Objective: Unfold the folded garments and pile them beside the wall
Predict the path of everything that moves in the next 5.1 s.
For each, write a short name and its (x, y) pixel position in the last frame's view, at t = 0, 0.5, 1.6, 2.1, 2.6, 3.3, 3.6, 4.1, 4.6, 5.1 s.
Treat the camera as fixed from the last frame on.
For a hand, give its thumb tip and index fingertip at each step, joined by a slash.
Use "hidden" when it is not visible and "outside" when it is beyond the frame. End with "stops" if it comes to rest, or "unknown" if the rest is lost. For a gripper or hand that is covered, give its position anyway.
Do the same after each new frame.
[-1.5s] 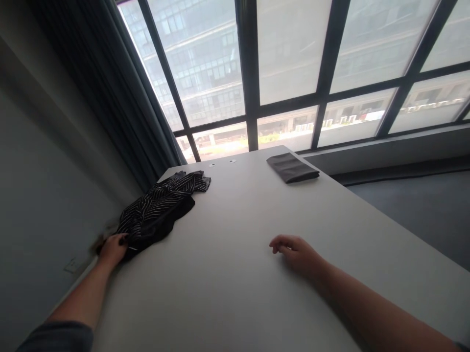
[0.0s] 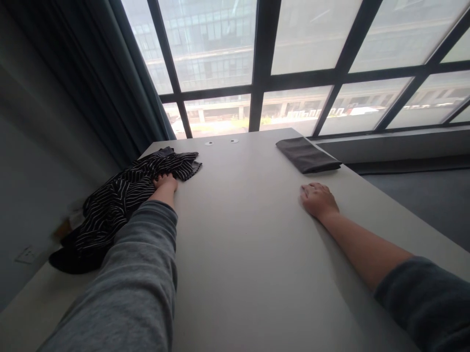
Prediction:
grey shirt: (308, 155) (309, 155) (292, 224) (282, 261) (302, 289) (302, 299) (315, 323) (307, 314) (309, 301) (313, 312)
left hand: (178, 182)/(172, 174) (192, 200)/(187, 192) (265, 274)/(256, 231) (301, 316)/(280, 269) (219, 242)/(210, 226) (270, 306)/(275, 277) (283, 329)/(292, 310) (252, 296)/(256, 285) (221, 273)/(224, 255) (217, 267)/(218, 261)
right hand: (304, 193)/(303, 187) (300, 178)/(301, 173) (316, 208)/(296, 190) (323, 286)/(304, 260) (355, 223)/(340, 210) (295, 291)/(280, 277) (301, 297)/(284, 271) (309, 279)/(323, 285) (361, 242)/(358, 236) (368, 293)/(331, 263)

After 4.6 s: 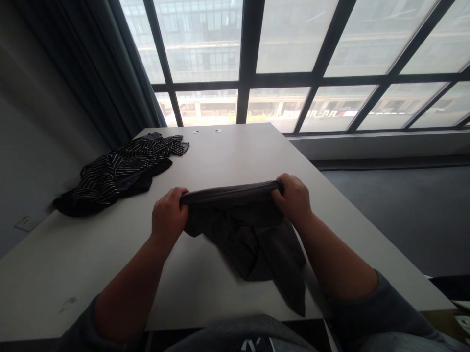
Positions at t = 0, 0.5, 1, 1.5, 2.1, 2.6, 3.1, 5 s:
grey shirt: (241, 225) (243, 232) (241, 215) (232, 219) (230, 220) (228, 218) (231, 221) (135, 148)
left hand: (184, 203)/(188, 195) (185, 207)/(187, 205) (167, 186)/(166, 184) (148, 186)/(146, 188) (170, 195)/(169, 185) (193, 201)/(195, 200) (165, 186)/(166, 191) (118, 176)/(122, 176)
right hand: (273, 187)/(275, 186) (269, 212)/(260, 205) (293, 177)/(293, 175) (287, 200)/(283, 192) (272, 192)/(269, 188) (260, 197)/(255, 190) (280, 202)/(276, 194) (267, 195)/(260, 195)

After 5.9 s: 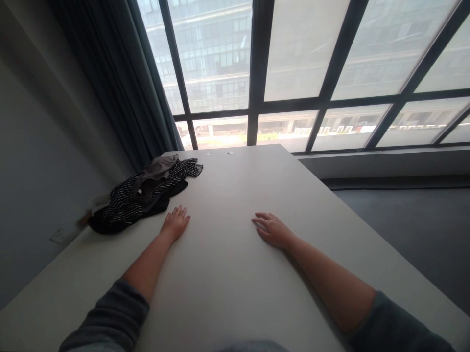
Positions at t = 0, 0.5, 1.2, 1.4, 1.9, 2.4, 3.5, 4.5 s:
left hand: (188, 217)/(186, 209) (226, 227)/(226, 215) (231, 235)/(230, 220) (231, 234)/(229, 220) (232, 228)/(227, 216) (223, 234)/(225, 220) stops
right hand: (258, 230)/(251, 221) (259, 229)/(252, 221) (247, 234)/(248, 218) (247, 234)/(249, 218) (250, 231)/(251, 216) (254, 237)/(252, 221) stops

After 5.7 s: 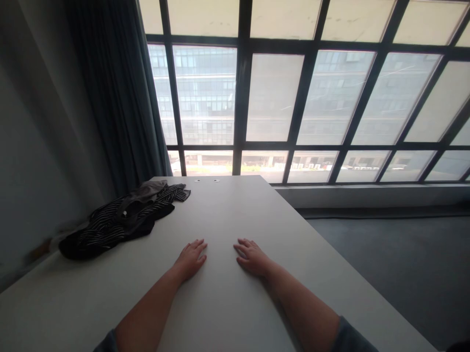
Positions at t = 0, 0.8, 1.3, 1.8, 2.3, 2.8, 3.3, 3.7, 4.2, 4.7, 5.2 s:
left hand: (204, 255)/(206, 244) (202, 243)/(199, 231) (201, 249)/(199, 237) (202, 252)/(199, 239) (201, 252)/(199, 239) (202, 253)/(200, 240) (202, 252)/(199, 239) (205, 249)/(206, 239) (208, 248)/(208, 238) (192, 241)/(188, 232) (159, 237)/(149, 233)
right hand: (238, 259)/(234, 246) (233, 242)/(232, 230) (238, 246)/(237, 234) stops

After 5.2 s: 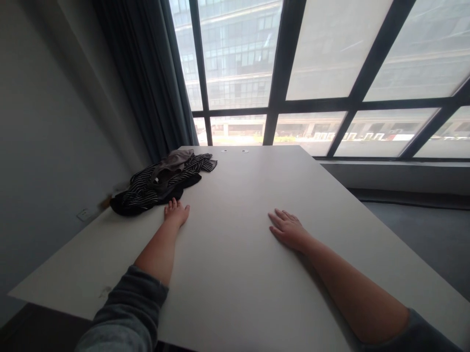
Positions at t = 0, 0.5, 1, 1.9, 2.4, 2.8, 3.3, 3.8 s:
grey shirt: (173, 160) (173, 160) (173, 160) (173, 160) (175, 160) (187, 178) (206, 204) (206, 204)
left hand: (188, 205)/(179, 200) (189, 204)/(179, 196) (189, 203)/(183, 196) (161, 193)/(160, 190) (160, 173)/(159, 174) unknown
right hand: (271, 227)/(269, 214) (271, 228)/(269, 215) (271, 227)/(269, 214) (270, 228)/(269, 216) (270, 228)/(268, 215) (276, 216)/(273, 204) (264, 232)/(255, 217) (254, 237)/(255, 234)

